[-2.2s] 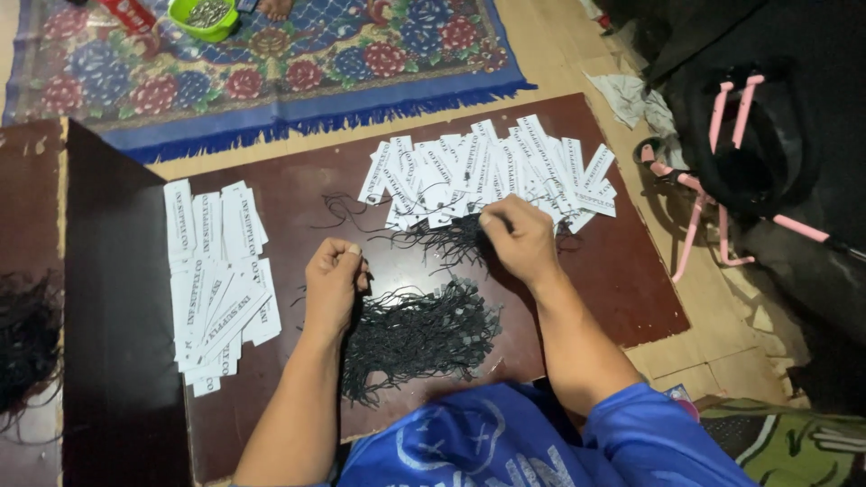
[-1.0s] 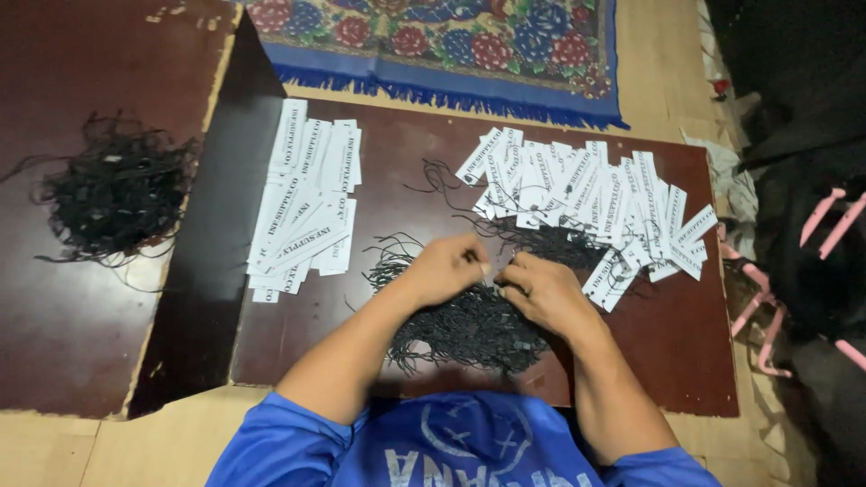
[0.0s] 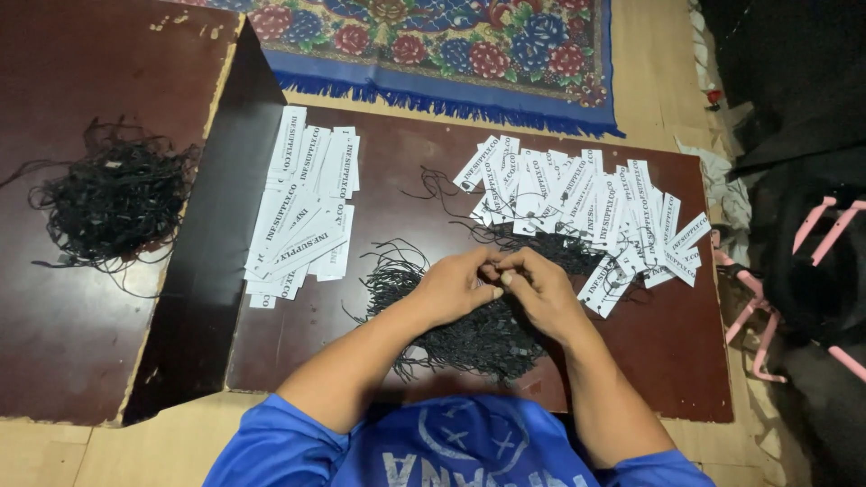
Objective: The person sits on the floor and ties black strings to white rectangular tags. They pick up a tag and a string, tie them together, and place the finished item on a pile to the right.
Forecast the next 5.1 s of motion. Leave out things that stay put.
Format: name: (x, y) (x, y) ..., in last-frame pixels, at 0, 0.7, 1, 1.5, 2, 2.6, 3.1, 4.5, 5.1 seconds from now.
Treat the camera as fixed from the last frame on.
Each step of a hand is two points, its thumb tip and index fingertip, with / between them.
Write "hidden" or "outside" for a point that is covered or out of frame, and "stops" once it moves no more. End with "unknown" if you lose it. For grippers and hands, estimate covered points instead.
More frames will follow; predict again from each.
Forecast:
thin black string: (495, 273) (494, 275) (498, 277) (510, 263) (493, 271) (492, 261) (489, 270) (469, 276) (471, 276)
left hand: (495, 293)/(499, 263) (486, 274)/(487, 273) (492, 278)/(491, 275) (481, 268)/(480, 271) (477, 266)/(478, 264) (466, 252)/(468, 252) (474, 269)/(480, 257) (359, 198)/(347, 189) (304, 210)/(293, 200)
right hand: (506, 273)/(501, 268) (503, 279)/(497, 269) (500, 278)/(497, 275) (551, 249)/(545, 247) (507, 268)/(509, 243) (512, 267)/(507, 269) (504, 268)/(509, 253) (477, 276)/(475, 282) (479, 278)/(478, 282)

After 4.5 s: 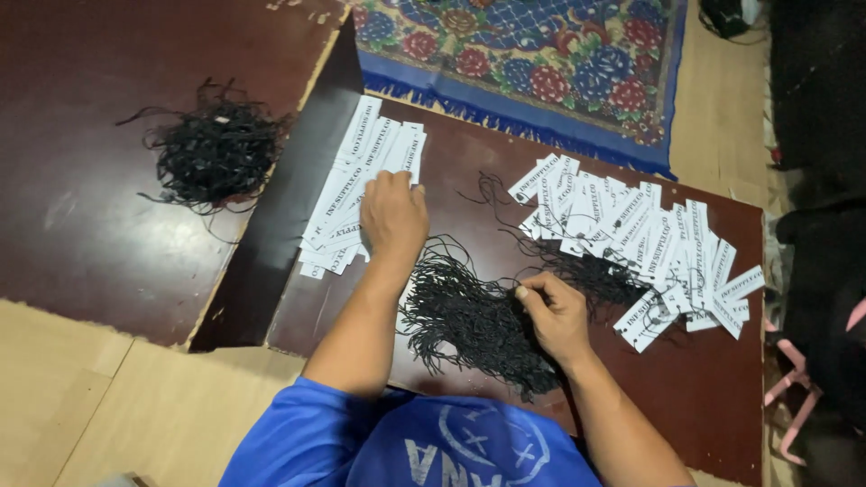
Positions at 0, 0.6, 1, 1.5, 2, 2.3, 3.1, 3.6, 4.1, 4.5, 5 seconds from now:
white printed rectangular tag: hidden hidden hidden hidden (377, 199) (402, 195) (446, 212) (514, 255) (509, 297) (517, 295) (518, 300)
thin black string: (511, 284) (513, 284) (515, 284) (514, 284) (514, 283) (515, 284) (513, 286) (546, 279) stops
left hand: (418, 191)/(409, 181) (363, 195)/(355, 184) (373, 188)/(358, 186) (378, 172)/(373, 174) (375, 167)/(374, 171) (397, 178)/(392, 165) (439, 193)/(426, 179) (502, 244)/(488, 236) (538, 283)/(536, 281) (540, 280)/(541, 267) (530, 266)/(541, 270)
right hand: (520, 286)/(517, 291) (521, 288)/(520, 292) (523, 289)/(521, 293) (524, 289)/(521, 292) (523, 289)/(521, 292) (523, 288)/(520, 292) (522, 288)/(520, 294) (550, 274)/(545, 274) (542, 280)/(538, 286) stops

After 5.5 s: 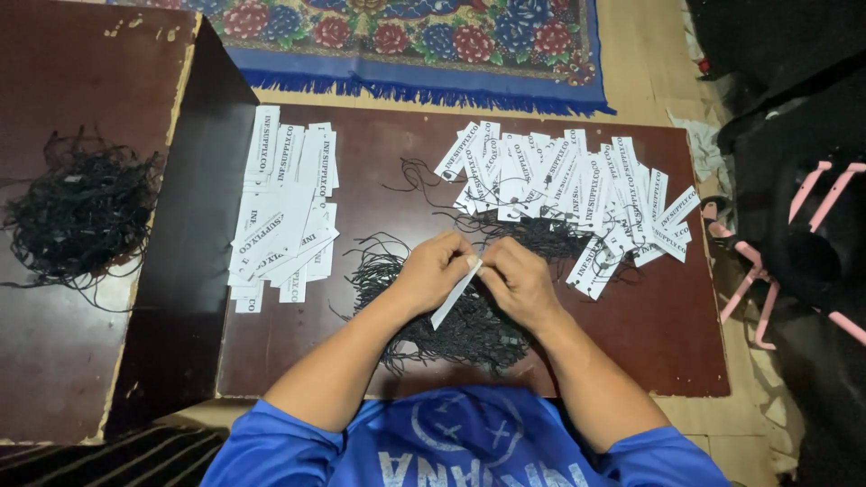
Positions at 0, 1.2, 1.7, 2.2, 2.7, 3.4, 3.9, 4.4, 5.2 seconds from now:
white printed rectangular tag: (456, 294) (500, 219) (521, 207) (514, 207) (533, 200) (549, 190) (558, 188) (591, 180) (633, 169)
thin black string: (479, 262) (468, 241) (479, 242) (481, 247) (488, 245) (497, 253) (502, 243) (546, 231) (597, 229)
left hand: (473, 260)/(471, 260) (435, 219)/(430, 224) (452, 251)/(450, 252) (445, 238)/(439, 246) (457, 244)/(452, 247) (466, 258)/(465, 261) (463, 251)/(458, 254) (456, 242)/(452, 247) (458, 251)/(461, 247)
right hand: (478, 262)/(478, 268) (499, 246)/(498, 250) (514, 237)/(515, 238) (512, 237)/(513, 241) (523, 233)/(521, 238) (543, 225)/(544, 230) (553, 222)/(553, 224) (575, 217)/(583, 214) (628, 212)/(629, 202)

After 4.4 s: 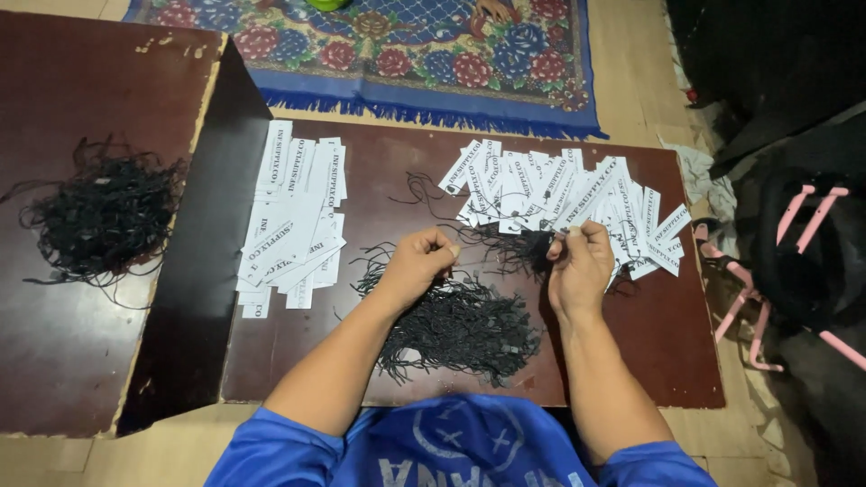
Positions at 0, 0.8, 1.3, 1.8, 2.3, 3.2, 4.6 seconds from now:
white printed rectangular tag: (587, 196) (626, 186) (589, 198) hidden hidden hidden hidden
thin black string: (544, 243) (593, 242) (562, 248) hidden hidden hidden hidden
thin black string: hidden hidden hidden hidden (456, 274) (472, 274) (475, 263)
left hand: (458, 252)/(454, 257) (460, 261)/(463, 257) (435, 238)/(439, 235) (449, 252)/(455, 247) (438, 280)/(439, 275) (472, 280)/(472, 260) (459, 266)/(463, 262)
right hand: (572, 231)/(579, 228) (622, 226)/(623, 216) (594, 224)/(594, 216) (477, 274)/(471, 271) (471, 276)/(465, 272) (469, 284)/(469, 276) (501, 269)/(494, 263)

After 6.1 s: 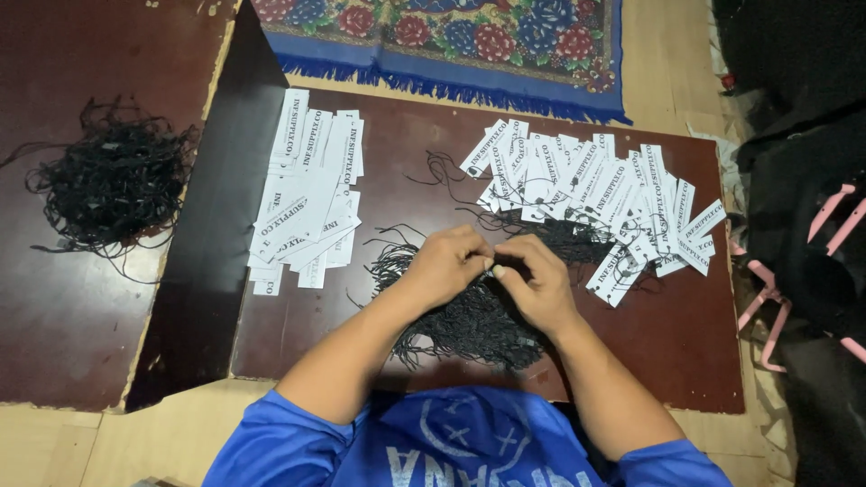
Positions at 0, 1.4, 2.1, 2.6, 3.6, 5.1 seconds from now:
white printed rectangular tag: hidden hidden hidden (307, 202) (446, 225) (480, 269)
left hand: (489, 262)/(490, 257) (413, 195)/(408, 185) (334, 182)/(316, 178) (318, 161)/(303, 145) (440, 205)/(426, 189) (498, 254)/(504, 234)
right hand: (496, 266)/(495, 250) (494, 266)/(498, 274) (491, 267)/(494, 273) (494, 266)/(497, 272) (493, 265)/(496, 273) (502, 254)/(503, 260)

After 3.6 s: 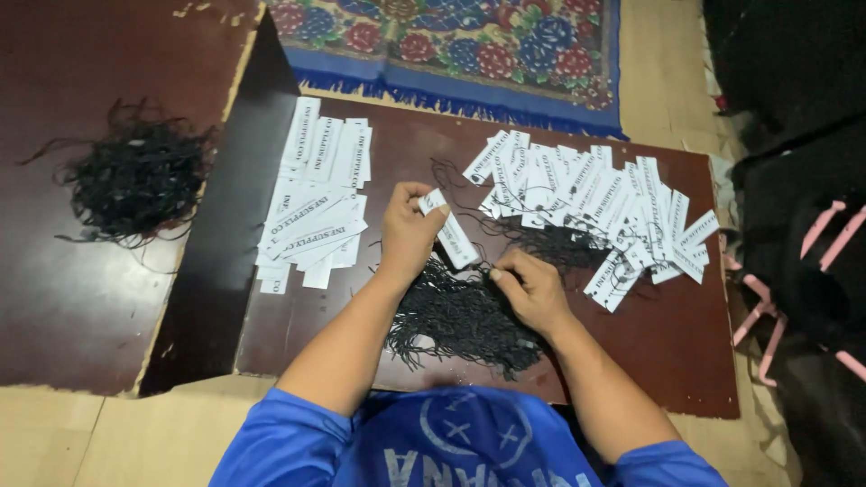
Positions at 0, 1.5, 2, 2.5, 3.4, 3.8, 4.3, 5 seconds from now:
white printed rectangular tag: (448, 229) (480, 271) (482, 276) (481, 278) (481, 282) (478, 279) (479, 289) (479, 289)
thin black string: (486, 269) (502, 259) (504, 262) (505, 262) (502, 264) stops
left hand: (443, 209)/(429, 193) (498, 257)/(504, 238) (504, 271)/(508, 248) (503, 275)/(507, 254) (502, 268)/(504, 256) (496, 262)/(502, 252) (494, 257)/(495, 256) (495, 257)/(492, 257)
right hand: (493, 268)/(496, 275) (502, 257)/(502, 263) (506, 257)/(507, 264) (505, 260)/(507, 270) (503, 260)/(506, 263) (501, 256)/(504, 259) (497, 267)/(502, 272) (501, 264)/(502, 264)

